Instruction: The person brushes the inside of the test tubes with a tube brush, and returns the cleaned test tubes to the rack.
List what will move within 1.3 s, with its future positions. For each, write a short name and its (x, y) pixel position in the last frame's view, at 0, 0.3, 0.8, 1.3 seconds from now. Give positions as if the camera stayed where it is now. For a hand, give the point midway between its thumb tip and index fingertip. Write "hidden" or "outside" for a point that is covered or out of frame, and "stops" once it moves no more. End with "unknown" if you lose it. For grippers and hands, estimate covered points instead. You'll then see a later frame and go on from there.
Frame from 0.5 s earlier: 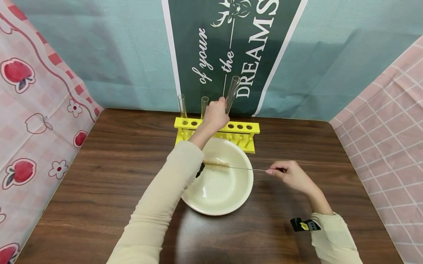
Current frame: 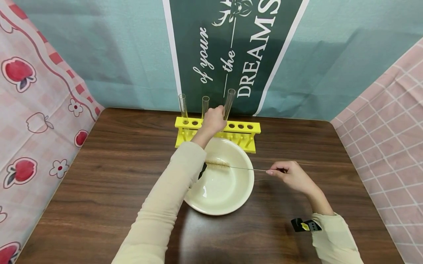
clear glass test tube: (227, 111) (225, 115) (225, 119) (225, 119)

